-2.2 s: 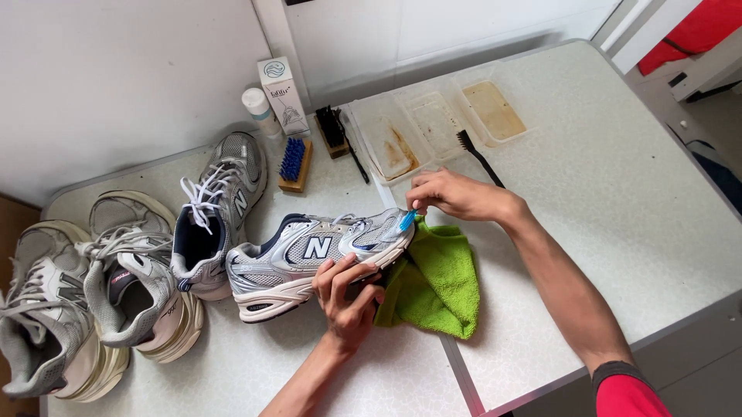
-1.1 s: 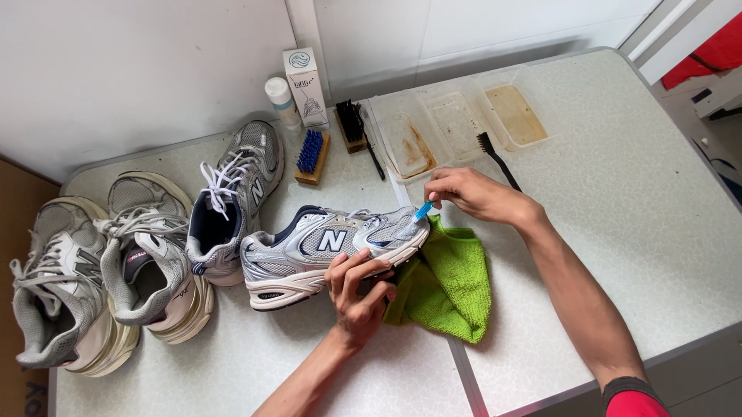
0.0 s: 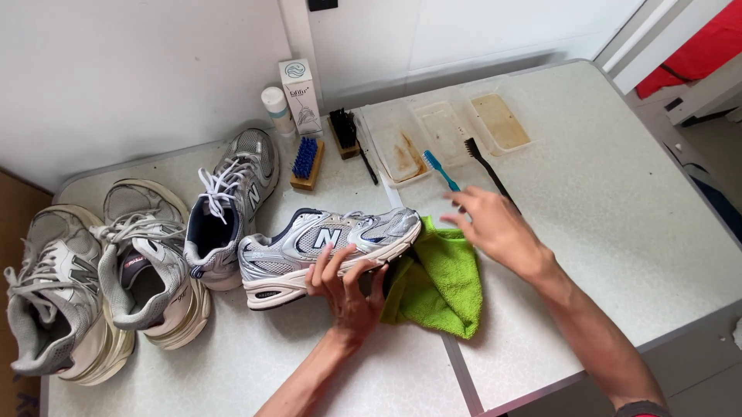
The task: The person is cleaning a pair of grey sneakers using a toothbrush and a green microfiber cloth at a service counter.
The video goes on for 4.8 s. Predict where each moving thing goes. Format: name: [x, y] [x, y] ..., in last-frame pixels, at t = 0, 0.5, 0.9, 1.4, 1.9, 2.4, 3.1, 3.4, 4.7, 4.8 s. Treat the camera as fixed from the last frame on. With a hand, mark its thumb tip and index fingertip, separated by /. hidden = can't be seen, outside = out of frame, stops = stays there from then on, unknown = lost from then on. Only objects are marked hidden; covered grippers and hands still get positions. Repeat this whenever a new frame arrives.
green microfiber cloth: [437, 281] [434, 260] [418, 261] [404, 259] [407, 266] [431, 257] [400, 268] [388, 256] [414, 265] [415, 268]
right hand: [442, 217]/[442, 202] [443, 237]/[448, 201] [422, 246]/[408, 212] [403, 271]/[387, 234] [407, 275]/[384, 243] [446, 223]/[450, 214] [393, 260]/[375, 243] [378, 259]/[354, 251] [418, 244]/[417, 224] [420, 237]/[418, 225]

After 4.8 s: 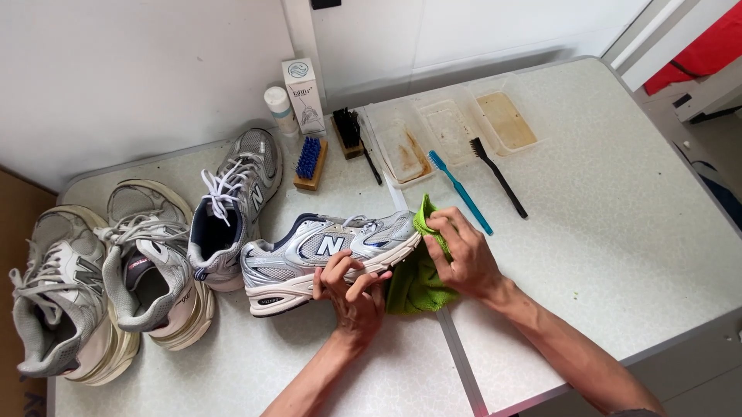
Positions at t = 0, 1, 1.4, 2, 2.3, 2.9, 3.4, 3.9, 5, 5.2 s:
green microfiber cloth: [420, 269] [429, 256] [420, 259] [426, 267] stops
left hand: [391, 268]/[372, 273] [383, 265]/[370, 275] [374, 265]/[372, 274] [385, 265]/[373, 275] [382, 266]/[373, 270] [389, 270]/[369, 279] [386, 268]/[369, 281] [385, 267]/[369, 280] [392, 266]/[374, 274] [386, 262]/[374, 272]
right hand: [425, 237]/[424, 225] [433, 237]/[432, 203] [423, 258]/[415, 235] [432, 242]/[420, 212] [429, 249]/[409, 217] [432, 235]/[415, 207] [432, 233]/[416, 210] [431, 234]/[415, 212] stops

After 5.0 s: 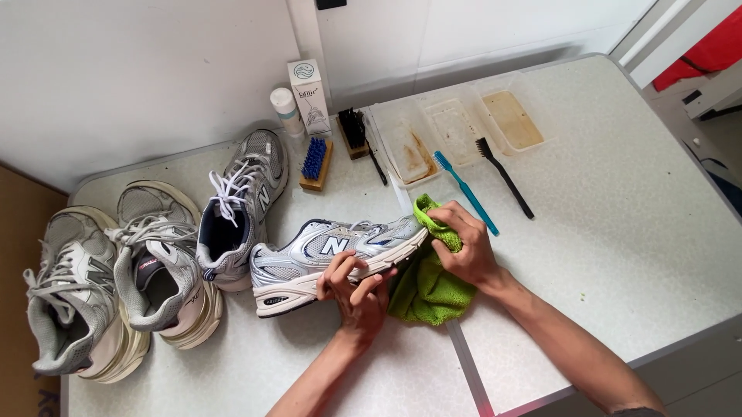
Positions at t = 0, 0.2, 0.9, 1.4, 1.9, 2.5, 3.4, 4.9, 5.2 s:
silver and navy sneaker: [335, 258] [335, 260] [336, 261] [334, 263] [336, 262] [336, 260] [328, 263] [334, 254] [347, 246]
green microfiber cloth: [432, 271] [429, 271] [443, 262] [446, 270] [447, 268] [443, 261] [456, 272] [455, 260] [465, 291]
left hand: [396, 269]/[378, 277] [390, 265]/[379, 275] [386, 266]/[381, 281] [387, 265]/[380, 281] [379, 270]/[381, 286] [384, 270]/[378, 285] [389, 276]/[394, 276] [401, 298]/[396, 249] [345, 241]/[306, 254]
right hand: [435, 238]/[424, 219] [434, 237]/[424, 218] [445, 216]/[430, 197] [433, 226]/[417, 215] [459, 222]/[425, 217] [442, 213]/[443, 208] [445, 233]/[437, 229] [409, 273]/[428, 280] [419, 234]/[424, 222]

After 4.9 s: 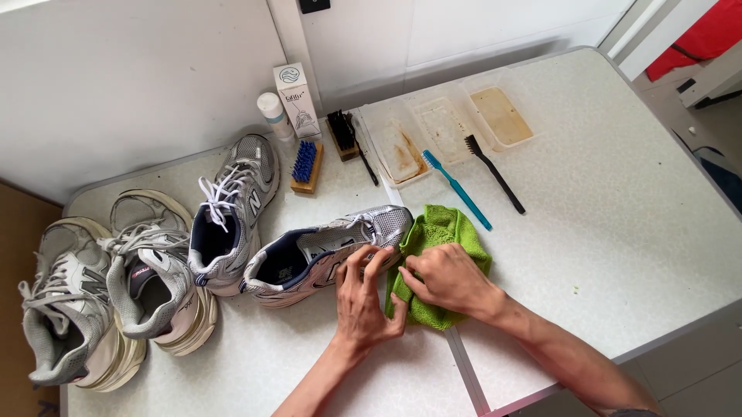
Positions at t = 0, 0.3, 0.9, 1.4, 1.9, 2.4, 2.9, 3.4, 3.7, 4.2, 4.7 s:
silver and navy sneaker: [325, 255] [337, 247] [350, 240] [354, 250] [356, 258] [370, 242] stops
blue toothbrush: [457, 189] [457, 189] [457, 189] [457, 189] [457, 189] [457, 189] [457, 189] [452, 166] [450, 164] [404, 204] [393, 200]
green microfiber cloth: [442, 257] [444, 280] stops
left hand: [394, 296]/[386, 248] [334, 242]/[297, 256] [350, 226]/[338, 222] [365, 228]/[361, 221] [399, 258]/[392, 251] [395, 236]/[384, 226] [347, 238]/[329, 212] [372, 243]/[355, 224] [380, 257]/[323, 206] [377, 249]/[319, 200] [379, 253]/[336, 209]
right hand: [401, 272]/[421, 277] [409, 232]/[414, 220] [414, 263]/[437, 235] [401, 250]/[425, 259] [384, 275]/[395, 216] [396, 278]/[401, 226] [432, 213]/[434, 187] [451, 171]/[447, 162] [446, 169]/[444, 169] [411, 202]/[423, 188] [394, 206]/[405, 205]

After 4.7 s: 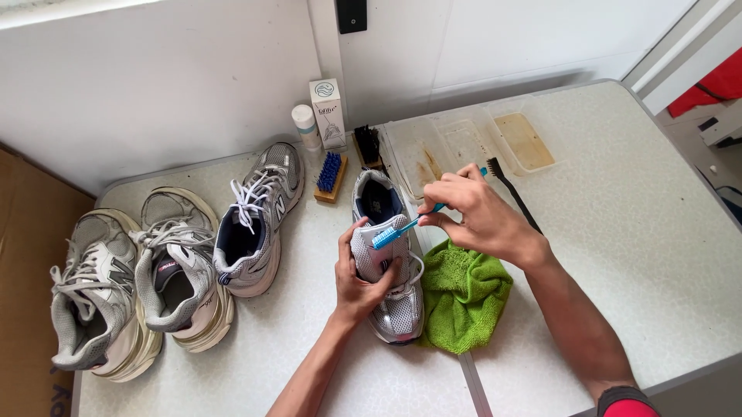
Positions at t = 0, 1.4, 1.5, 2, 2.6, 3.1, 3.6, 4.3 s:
blue toothbrush: [430, 211] [404, 210] [411, 216] [403, 198] [392, 201] [400, 201] [413, 204] [412, 194]
left hand: [399, 264]/[360, 217] [353, 253]/[355, 278] [353, 252]/[353, 279] [370, 254]/[372, 267] [371, 256]/[372, 275] [369, 257]/[372, 273] [364, 258]/[373, 270] [362, 258]/[372, 271]
right hand: [419, 219]/[430, 218] [403, 224]/[419, 225] [404, 234]/[419, 234] [399, 215]/[418, 209] [399, 213]/[419, 214] [404, 214]/[427, 218] [414, 226]/[431, 220] [408, 216]/[427, 214]

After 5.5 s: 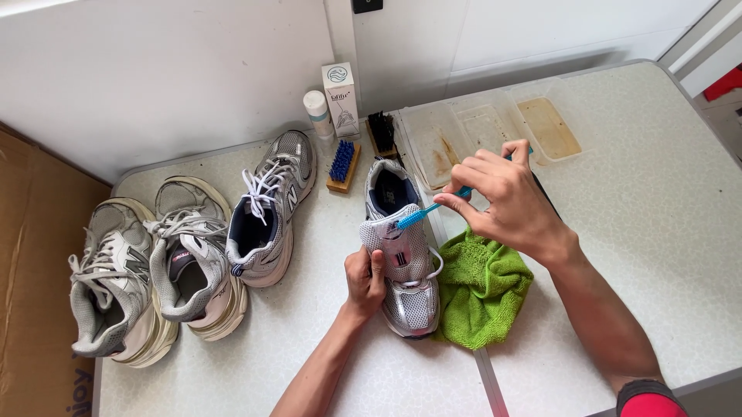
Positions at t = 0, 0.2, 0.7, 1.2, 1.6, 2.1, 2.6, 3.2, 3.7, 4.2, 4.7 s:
blue toothbrush: [463, 192] [465, 195] [459, 199] [462, 201] [464, 199] [458, 199] [446, 205] [445, 207] [447, 205] [448, 216] [446, 205]
right hand: [434, 195]/[456, 199] [434, 196]/[457, 201] [432, 199]/[448, 203] [433, 205]/[452, 207] [434, 203]/[454, 208] [430, 204]/[451, 207] [420, 209]/[440, 215] [416, 212]/[436, 215] [420, 213]/[435, 212] [424, 226]/[441, 224] [422, 211]/[442, 211]

